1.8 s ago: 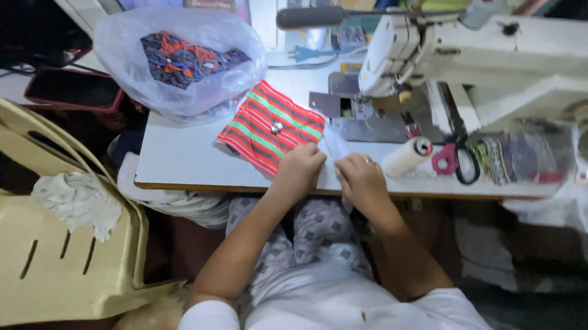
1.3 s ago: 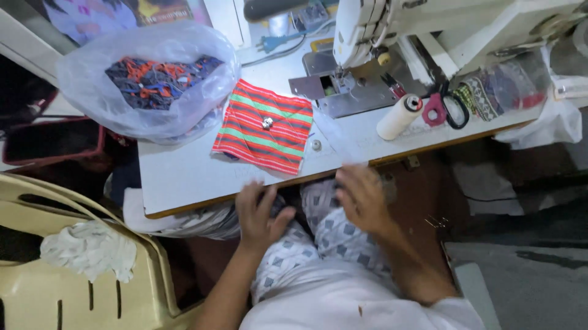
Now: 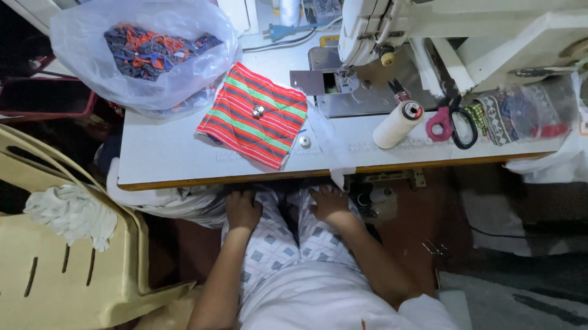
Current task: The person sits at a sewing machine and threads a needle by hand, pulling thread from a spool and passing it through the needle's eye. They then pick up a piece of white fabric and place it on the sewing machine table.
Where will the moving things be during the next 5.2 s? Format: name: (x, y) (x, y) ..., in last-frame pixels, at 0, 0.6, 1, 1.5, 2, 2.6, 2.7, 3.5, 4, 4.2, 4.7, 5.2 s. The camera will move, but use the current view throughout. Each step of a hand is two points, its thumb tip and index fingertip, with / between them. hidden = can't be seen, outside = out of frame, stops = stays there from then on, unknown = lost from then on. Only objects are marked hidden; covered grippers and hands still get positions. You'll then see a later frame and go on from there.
small metal bobbin: (304, 141) (306, 138) (338, 152) (393, 177) (398, 186) (316, 123) (318, 124) (319, 120) (326, 117) (326, 118) (329, 114) (343, 136)
sheer white fabric: (329, 147) (329, 147) (329, 147) (329, 147) (324, 142) (322, 160) (327, 164) (172, 160) (198, 113) (210, 93) (219, 145) (213, 124)
red striped cloth: (254, 114) (254, 114) (257, 99) (256, 87) (259, 96) (259, 96) (259, 96) (259, 96) (259, 96) (259, 96) (259, 96) (268, 58)
left hand: (257, 202)/(252, 194) (273, 141)/(263, 125) (282, 121)/(271, 98) (280, 109)/(269, 85) (320, 170)/(325, 156) (342, 194)/(324, 174) (346, 201)/(335, 183) (7, 175)/(10, 160) unknown
right hand: (308, 204)/(308, 190) (310, 150)/(305, 139) (302, 137)/(302, 138) (395, 183)/(388, 170) (401, 192)/(396, 179) (319, 122)/(312, 117) (320, 121)/(314, 116) (318, 120)/(311, 114) (324, 116)/(318, 111) (324, 116)/(318, 111) (330, 113)/(325, 106) (341, 138)/(339, 126)

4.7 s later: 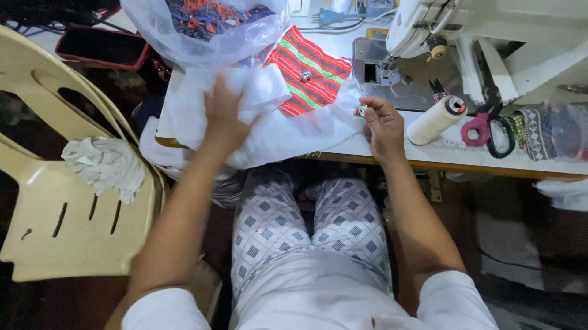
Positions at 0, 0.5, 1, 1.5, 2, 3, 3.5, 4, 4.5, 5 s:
small metal bobbin: (362, 111) (373, 134) (355, 135) (354, 131) (358, 130) (337, 135) (339, 140) (353, 156) (345, 140) (354, 155)
sheer white fabric: (257, 119) (254, 100) (267, 106) stops
red striped cloth: (306, 72) (316, 44) (316, 52) stops
left hand: (259, 109)/(250, 73) (323, 102)/(323, 76) (331, 118)/(336, 111) (331, 116)/(331, 111) (349, 140)/(350, 125) (333, 131)/(334, 132) (335, 139)/(335, 133) (355, 166)/(352, 145) (348, 142)/(349, 133) (357, 158)/(361, 147)
right hand: (366, 108)/(362, 100) (373, 134)/(373, 121) (354, 137)/(353, 118) (356, 138)/(345, 134) (361, 133)/(360, 121) (353, 147)/(346, 144) (366, 136)/(361, 139) (373, 126)/(369, 132) (359, 157)/(353, 157) (370, 146)/(364, 149)

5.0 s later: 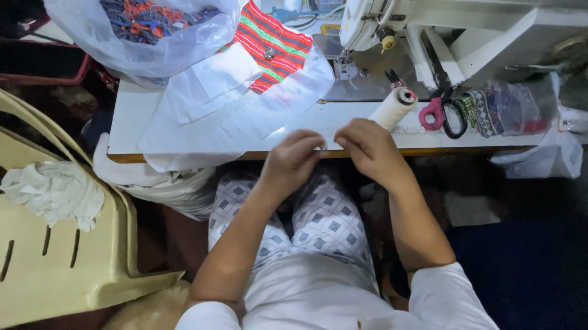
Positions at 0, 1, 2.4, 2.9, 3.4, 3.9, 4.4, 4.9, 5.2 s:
small metal bobbin: (321, 147) (263, 130) outside outside (57, 267) (165, 235) (296, 196) (306, 191) (304, 191)
white thread spool: (392, 110) (362, 107) (418, 119) (427, 113) (421, 101) (394, 98) stops
left hand: (324, 149)/(326, 138) (263, 136)/(256, 125) outside outside unknown
right hand: (335, 136)/(330, 140) (381, 110)/(377, 96) (428, 119)/(439, 85) (455, 107)/(450, 74) (428, 104)/(439, 67) (399, 104)/(396, 58) (328, 175)/(281, 155) (316, 208)/(312, 201) (311, 212)/(304, 211)

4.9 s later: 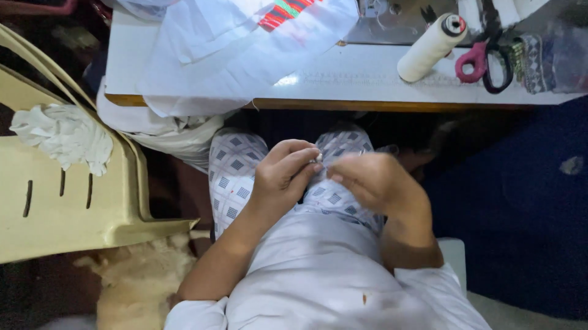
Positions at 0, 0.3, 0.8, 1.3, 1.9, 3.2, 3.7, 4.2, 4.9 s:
small metal bobbin: (318, 158) (315, 157) (331, 148) (351, 157) (339, 138) (374, 103) (381, 101) (336, 80) (243, 119)
white thread spool: (431, 49) (431, 49) (431, 49) (431, 49) (431, 49) (431, 49) (431, 49) (430, 42) (381, 108)
left hand: (318, 160)/(318, 151) (318, 163)/(316, 151) (329, 150)/(332, 144) (352, 163)/(353, 155) (336, 142)/(339, 133) (379, 112)/(376, 101) (383, 105)/(382, 95) (331, 89)/(324, 69) (36, 175)/(23, 153)
right hand: (328, 176)/(324, 168) (322, 179)/(315, 178) (340, 154)/(337, 154) (348, 134)/(343, 138) (346, 146)/(347, 143) (380, 107)/(374, 106) (388, 104)/(389, 117) (431, 61)/(445, 24) (373, 125)/(387, 82)

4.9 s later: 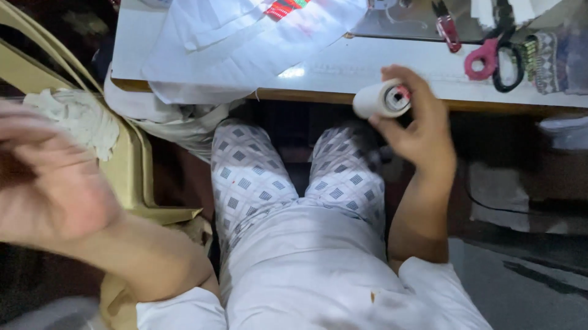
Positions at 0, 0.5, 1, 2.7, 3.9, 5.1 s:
small metal bobbin: (241, 102) (155, 133) (204, 165) (297, 155) (326, 185) (312, 176)
white thread spool: (382, 100) (301, 177) hidden (299, 176) stops
left hand: (38, 150)/(26, 128) (148, 154)/(142, 128) (183, 193)/(184, 141) (300, 163)/(294, 147) (327, 189)/(329, 186) (306, 182)/(314, 179)
right hand: (373, 117)/(390, 74) (304, 187)/(290, 167) (311, 185)/(310, 181) (477, 149)/(464, 105) (332, 152)/(326, 152) (330, 189)/(319, 194)

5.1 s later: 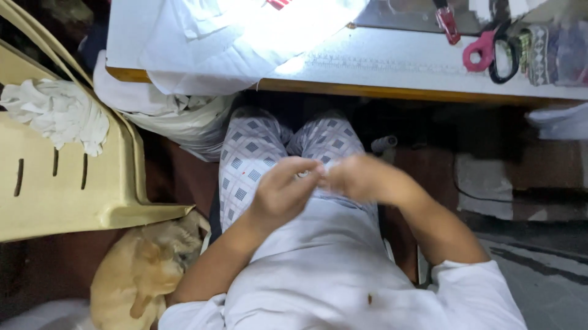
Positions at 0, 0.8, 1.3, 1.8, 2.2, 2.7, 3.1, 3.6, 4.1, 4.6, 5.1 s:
small metal bobbin: (322, 171) (314, 167) (329, 182) (336, 188) (313, 156) (296, 141) (295, 149) (304, 157) (326, 132) (327, 137) (318, 141)
left hand: (315, 177)/(323, 174) (308, 170)/(314, 165) (325, 181)/(328, 182) (331, 187)/(333, 189) (312, 159)/(312, 151) (298, 149)/(297, 140) (302, 160)/(292, 141) (308, 166)/(291, 124) (293, 183)/(290, 149) (272, 163)/(275, 144) (311, 166)/(318, 163)
right hand: (333, 184)/(322, 189) (322, 197)/(318, 198) (335, 152)/(327, 156) (332, 155)/(329, 157) (359, 305)/(342, 303) unknown

